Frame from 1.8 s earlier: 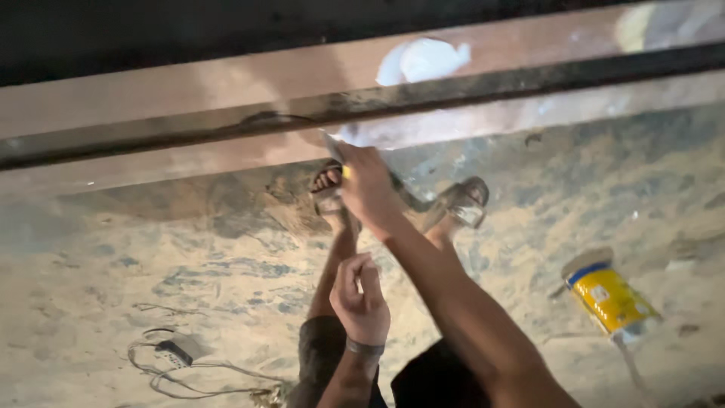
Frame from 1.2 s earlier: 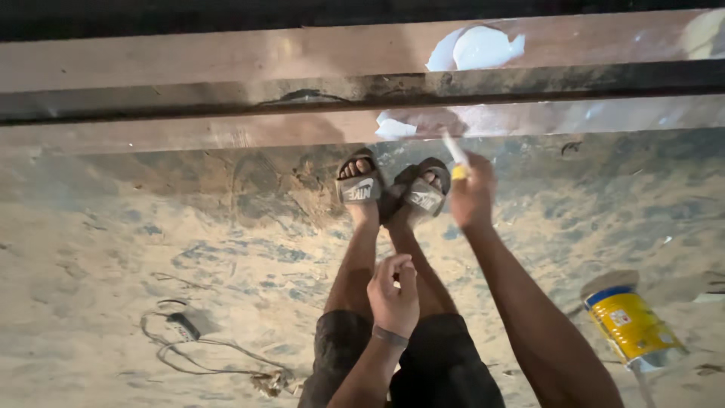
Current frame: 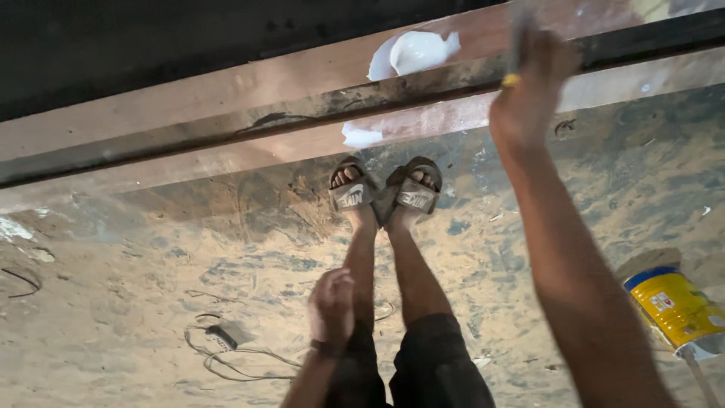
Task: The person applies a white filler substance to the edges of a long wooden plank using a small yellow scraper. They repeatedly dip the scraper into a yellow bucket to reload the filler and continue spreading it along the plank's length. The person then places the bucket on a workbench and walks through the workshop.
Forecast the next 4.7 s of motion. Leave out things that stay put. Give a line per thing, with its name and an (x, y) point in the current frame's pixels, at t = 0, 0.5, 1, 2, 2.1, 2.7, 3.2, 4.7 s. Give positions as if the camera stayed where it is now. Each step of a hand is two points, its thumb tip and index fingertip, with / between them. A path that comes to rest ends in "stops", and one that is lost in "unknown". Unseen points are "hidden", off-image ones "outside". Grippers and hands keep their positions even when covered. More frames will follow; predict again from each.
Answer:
small scraper with yellow handle: (518, 51) (594, 7) (289, 84) (272, 31) (263, 29) (160, 152) (239, 83) (281, 154)
left hand: (344, 279)/(348, 275) (275, 347)/(270, 334) (228, 367)/(223, 359) (210, 378)/(208, 381) (205, 378)/(205, 380) (195, 384)/(195, 384) stops
right hand: (510, 80)/(507, 47) (586, 32)/(587, 6) (299, 93)/(296, 79) (288, 29)/(287, 16) (277, 29)/(276, 18) (194, 169)/(173, 148) (243, 97)/(239, 88) (301, 168)/(274, 145)

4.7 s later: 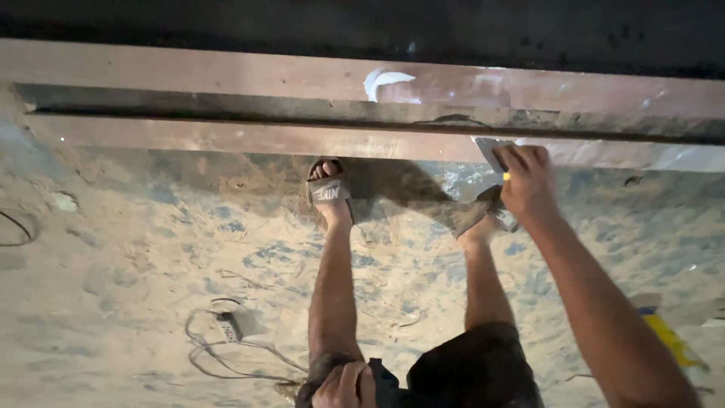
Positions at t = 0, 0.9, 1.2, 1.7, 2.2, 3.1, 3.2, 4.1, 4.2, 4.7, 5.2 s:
small scraper with yellow handle: (496, 155) (464, 158) (491, 165) (585, 159) (576, 156) (402, 172) (448, 165) (512, 92) (477, 107) (519, 92) (342, 92)
left hand: (364, 362)/(361, 365) (378, 363)/(379, 367) (388, 361)/(386, 363) (387, 357)/(384, 361) (377, 354)/(374, 360) (348, 382)/(343, 375) (350, 369)/(348, 371) (351, 368)/(348, 371) (348, 366)/(347, 371) (345, 363)/(344, 365) (339, 365)/(335, 370)
right hand: (510, 172)/(499, 146) (470, 177)/(470, 159) (479, 184)/(493, 155) (561, 176)/(567, 160) (570, 168)/(575, 157) (415, 189)/(413, 168) (456, 174)/(450, 157) (516, 124)/(508, 106) (492, 124)/(488, 111) (509, 103)/(514, 87) (353, 121)/(339, 89)

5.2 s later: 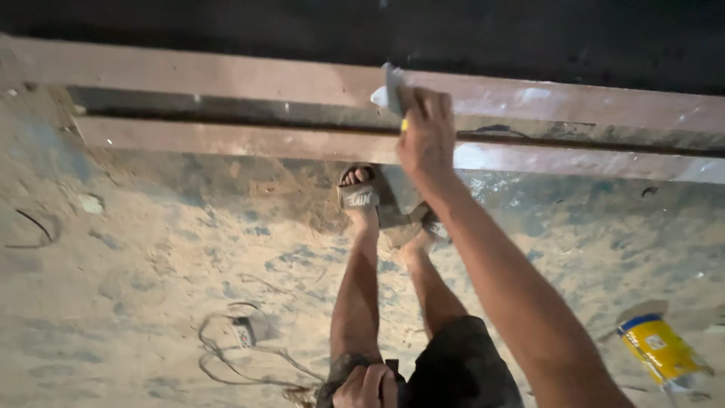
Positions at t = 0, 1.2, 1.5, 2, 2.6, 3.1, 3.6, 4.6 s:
small scraper with yellow handle: (397, 96) (434, 98) (501, 103) (426, 91) (413, 87) (335, 107) (350, 43) (400, 129)
left hand: (386, 367)/(383, 371) (379, 352)/(377, 357) (378, 352)/(375, 354) (378, 354)/(374, 356) (379, 353)/(376, 358) (371, 352)/(371, 361) (370, 355)/(368, 364) (382, 358)/(382, 365)
right hand: (405, 125)/(395, 93) (454, 119)/(452, 98) (500, 112)/(496, 100) (427, 126)/(427, 84) (414, 112)/(414, 94) (342, 138)/(332, 96) (373, 45)/(367, 39) (420, 149)/(408, 127)

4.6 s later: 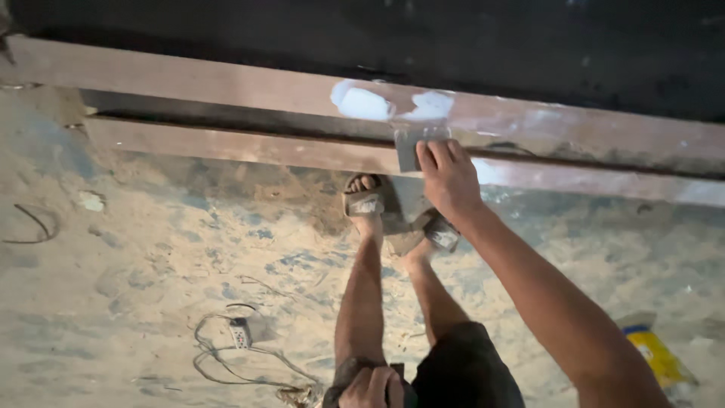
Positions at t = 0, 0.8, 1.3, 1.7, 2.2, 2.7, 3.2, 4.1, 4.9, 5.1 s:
small scraper with yellow handle: (417, 148) (412, 188) (422, 189) (446, 184) (408, 169) (373, 182) (486, 203) (423, 192) (317, 168) (318, 184)
left hand: (391, 372)/(390, 379) (407, 393)/(407, 395) (349, 316)/(344, 304) (349, 300)/(346, 291) (343, 291)/(341, 282) (344, 285)/(342, 277) (360, 284)/(356, 275) (353, 285)/(351, 276) (291, 265)/(295, 262) (292, 265)/(297, 262)
right hand: (436, 168)/(425, 147) (419, 211)/(419, 189) (438, 212)/(435, 188) (459, 205)/(463, 191) (409, 187)/(413, 174) (377, 199)/(379, 175) (477, 211)/(493, 202) (434, 208)/(445, 181) (320, 193)/(314, 163) (328, 199)/(319, 175)

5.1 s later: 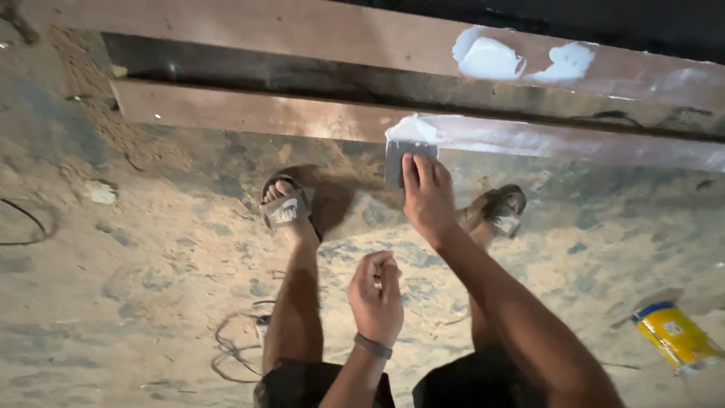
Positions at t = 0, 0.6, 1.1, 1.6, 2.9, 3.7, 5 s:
small scraper with yellow handle: (408, 163) (521, 120) (541, 127) (531, 157) (634, 86) (419, 68) (492, 57)
left hand: (391, 262)/(393, 258) (408, 265)/(411, 261) (411, 267)/(411, 262) (400, 266)/(401, 261) (367, 268)/(370, 262) (382, 261)/(384, 256) (304, 271)/(310, 270)
right hand: (416, 181)/(413, 152) (535, 134)/(518, 115) (566, 142)/(559, 131) (517, 176)/(525, 165) (622, 99)/(637, 82) (436, 102)/(434, 59) (479, 83)/(488, 63)

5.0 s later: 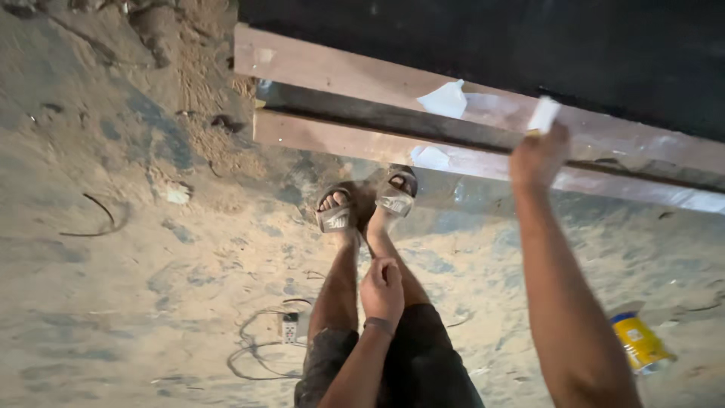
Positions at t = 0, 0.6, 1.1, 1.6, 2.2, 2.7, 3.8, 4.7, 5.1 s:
small scraper with yellow handle: (543, 118) (433, 115) (523, 115) (510, 110) (364, 79) (367, 39) (472, 92) (430, 146) (411, 182)
left hand: (393, 265)/(394, 265) (356, 243)/(356, 236) (336, 212)/(338, 206) (329, 194)/(332, 187) (278, 173)/(284, 168) (281, 175)/(287, 171) (297, 178)/(302, 176) (264, 190)/(272, 186) (307, 217)/(312, 211)
right hand: (531, 135)/(538, 121) (448, 130)/(442, 104) (511, 137)/(513, 117) (509, 121)/(508, 106) (371, 111)/(376, 72) (395, 39)/(381, 26) (482, 107)/(478, 80) (434, 167)/(436, 149) (412, 192)/(418, 174)

